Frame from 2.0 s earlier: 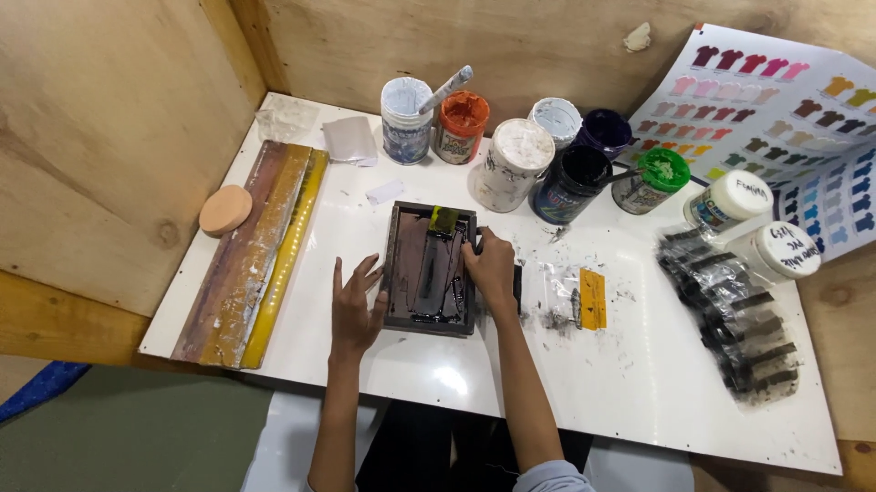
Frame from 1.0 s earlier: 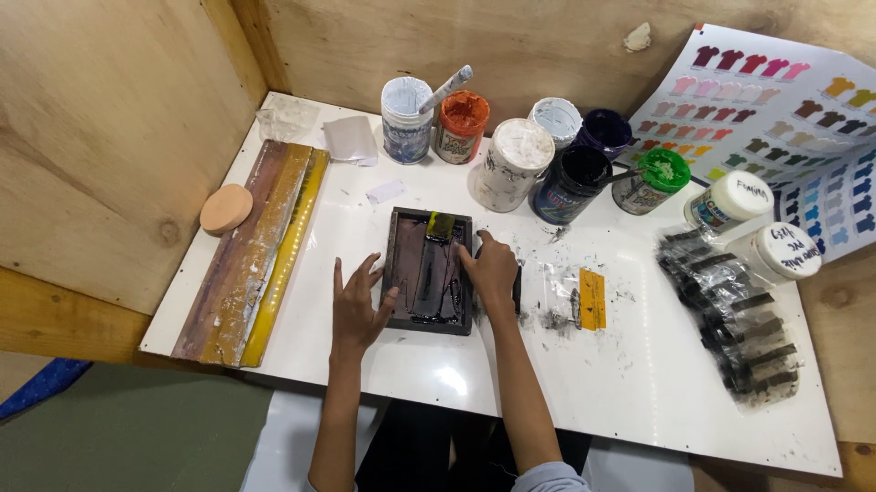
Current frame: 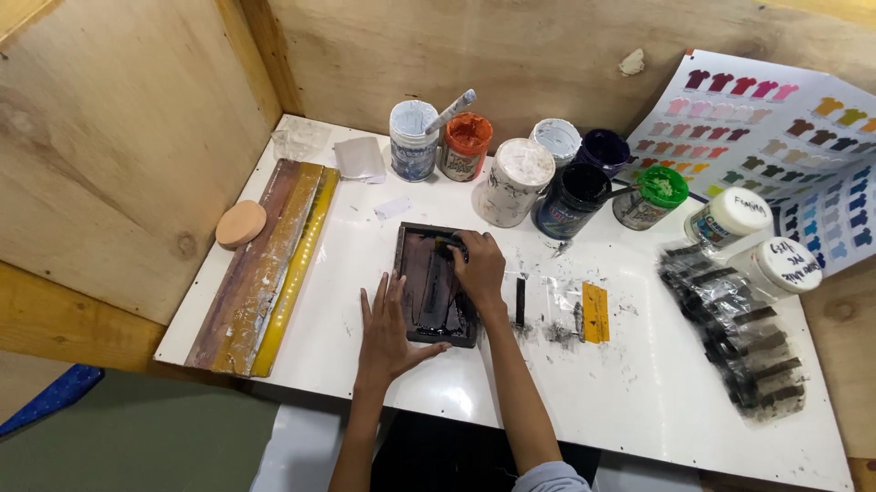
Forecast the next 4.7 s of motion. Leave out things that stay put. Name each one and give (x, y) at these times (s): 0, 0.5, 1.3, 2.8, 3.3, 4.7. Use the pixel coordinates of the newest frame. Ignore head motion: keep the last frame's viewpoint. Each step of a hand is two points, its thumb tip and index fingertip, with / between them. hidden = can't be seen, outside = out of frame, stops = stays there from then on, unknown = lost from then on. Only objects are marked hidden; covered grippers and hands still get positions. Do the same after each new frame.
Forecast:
small yellow-green squeegee: (448, 247) (450, 250) (430, 280) (439, 243) (436, 257) (433, 305)
right hand: (451, 247)/(455, 237) (460, 248)/(461, 242) (445, 291)/(433, 282) (449, 251)/(444, 243) (447, 271)/(439, 264) (445, 314)/(432, 296)

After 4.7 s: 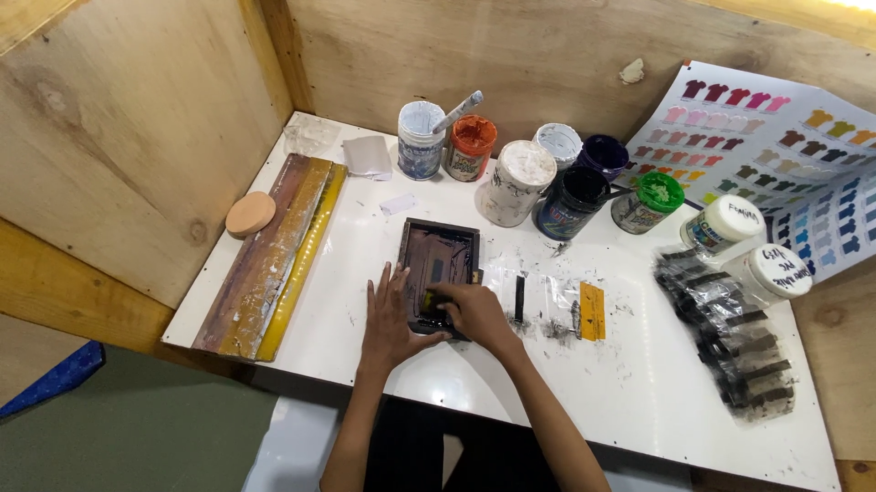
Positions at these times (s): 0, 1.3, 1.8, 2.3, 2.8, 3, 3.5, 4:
small yellow-green squeegee: (434, 298) (431, 294) (435, 268) (439, 252) (440, 239) stops
right hand: (445, 307)/(433, 290) (436, 300)/(437, 287) (439, 272)/(442, 261) (442, 253)/(446, 241) (446, 244)/(449, 232) (453, 237)/(455, 227) (453, 233)/(447, 230) (452, 241)/(449, 236)

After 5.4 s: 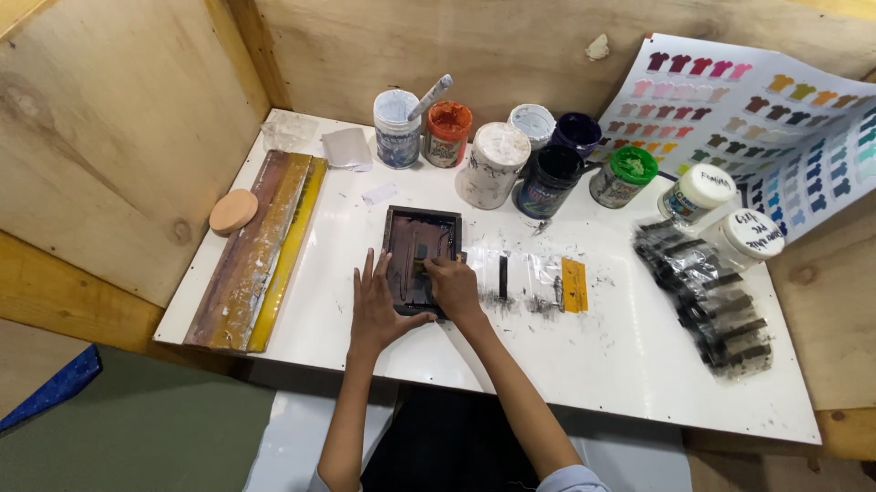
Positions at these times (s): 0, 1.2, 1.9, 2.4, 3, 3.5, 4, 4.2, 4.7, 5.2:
small yellow-green squeegee: (423, 268) (423, 285) (417, 293) (422, 287) (420, 270) (423, 245) (426, 230) (431, 222) (420, 246) (416, 293)
left hand: (435, 316)/(391, 254) (437, 318)/(380, 275) stops
right hand: (431, 268)/(423, 266) (435, 286)/(428, 280) (431, 299)/(417, 277) (431, 293)/(427, 277) (429, 273)/(429, 260) (425, 252)/(430, 237) (429, 229)/(432, 214) (435, 219)/(435, 209) (435, 249)/(422, 243) (436, 296)/(423, 290)

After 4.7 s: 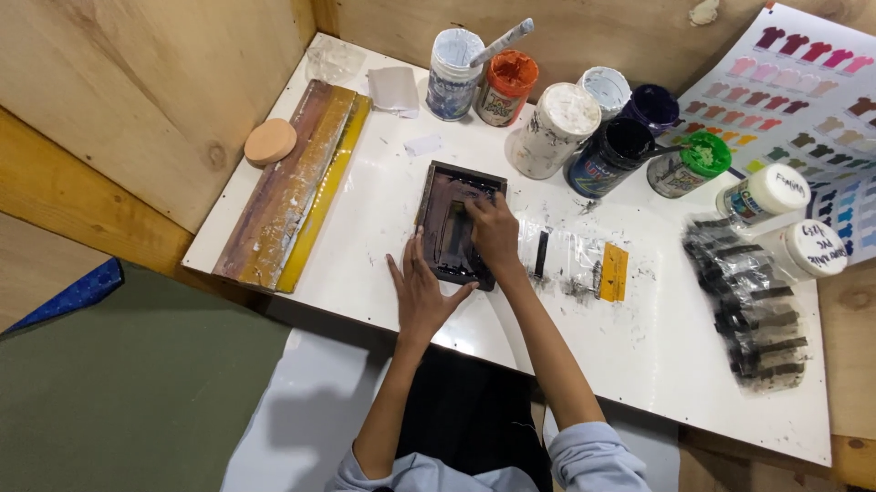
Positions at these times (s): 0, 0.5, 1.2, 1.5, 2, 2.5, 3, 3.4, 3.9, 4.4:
small dark screen-printing frame: (460, 225) (460, 224) (460, 228) (460, 227) (460, 227) (461, 227) (460, 226) (458, 225) (467, 216) (582, 263)
small yellow-green squeegee: (463, 208) (450, 255) (473, 182) (471, 178) (470, 184) (477, 176) (483, 167) stops
left hand: (479, 284)/(420, 234) (471, 287)/(421, 235) (475, 286)/(418, 238) (469, 283)/(416, 242) (469, 284)/(415, 241) (469, 284)/(415, 242) (465, 282)/(412, 241) (463, 280)/(409, 241) (467, 283)/(410, 239) (544, 337)/(528, 272)
right hand: (478, 213)/(466, 205) (472, 261)/(459, 254) (483, 180)/(480, 172) (482, 173)/(491, 153) (488, 223)/(503, 206) (493, 205)/(491, 173) (493, 219)/(507, 204) (492, 214)/(507, 196) (502, 215)/(511, 187) (610, 264)/(639, 238)

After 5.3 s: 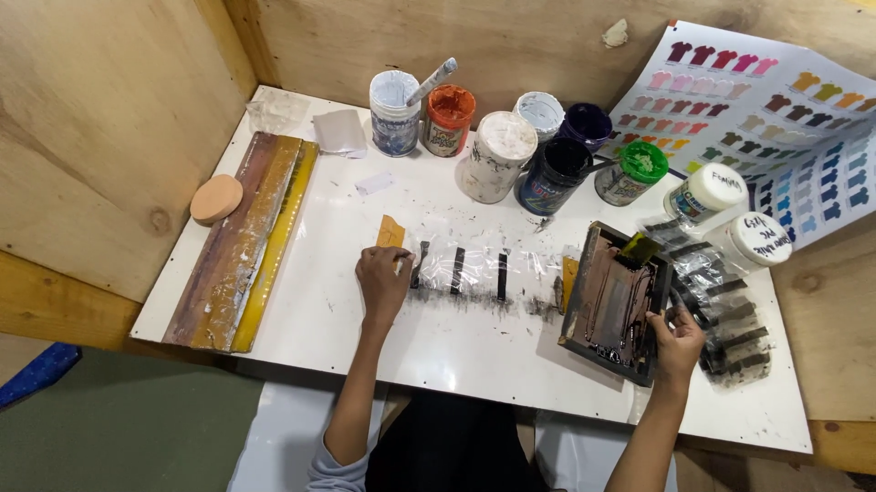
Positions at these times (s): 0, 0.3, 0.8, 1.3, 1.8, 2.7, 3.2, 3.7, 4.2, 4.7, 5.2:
small dark screen-printing frame: (616, 303) (609, 305) (593, 296) (541, 280) (526, 269) stops
small yellow-green squeegee: (637, 250) (637, 250) (637, 250) (637, 250) (637, 250) (542, 223) (539, 225) (555, 227) (535, 232) (525, 253) (523, 281)
clear plastic sheet with black stripes: (486, 275) (486, 274) (484, 274) (461, 266) stops
left hand: (411, 256)/(409, 258) (411, 262)/(395, 243) (400, 264)/(387, 243) (371, 246)/(358, 237) (510, 321)/(488, 285) (539, 325)/(500, 270) (539, 323)/(497, 272) (539, 323)/(498, 273) (538, 323)/(499, 276) (537, 323)/(499, 276) (531, 324)/(498, 277)
right hand: (645, 308)/(659, 312) (636, 306)/(650, 312) (619, 298)/(631, 297) (566, 282)/(584, 250) (554, 268)/(566, 241) (539, 237)/(534, 209) (528, 233)/(533, 213) (543, 228)/(546, 216) (540, 232)/(534, 228) (535, 260)/(523, 250) (535, 286)/(522, 277)

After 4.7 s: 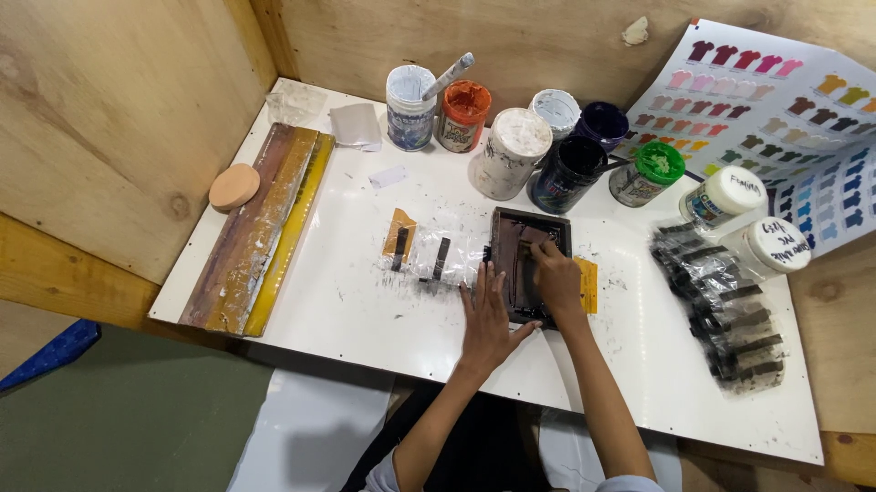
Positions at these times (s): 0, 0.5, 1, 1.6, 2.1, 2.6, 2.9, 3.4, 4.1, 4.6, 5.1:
small yellow-green squeegee: (527, 250) (528, 281) (529, 305) (542, 301) (540, 313) (532, 300) (534, 275) (535, 242) (520, 244) (516, 245) (517, 254)
right hand: (541, 260)/(530, 250) (541, 285)/(527, 276) (539, 300)/(526, 293) (555, 288)/(547, 277) (546, 306)/(537, 292) (540, 300)/(534, 285) (535, 280)/(535, 267) (535, 251)/(536, 237) (533, 247)/(534, 234) (539, 237)/(535, 229) (540, 255)/(529, 244)

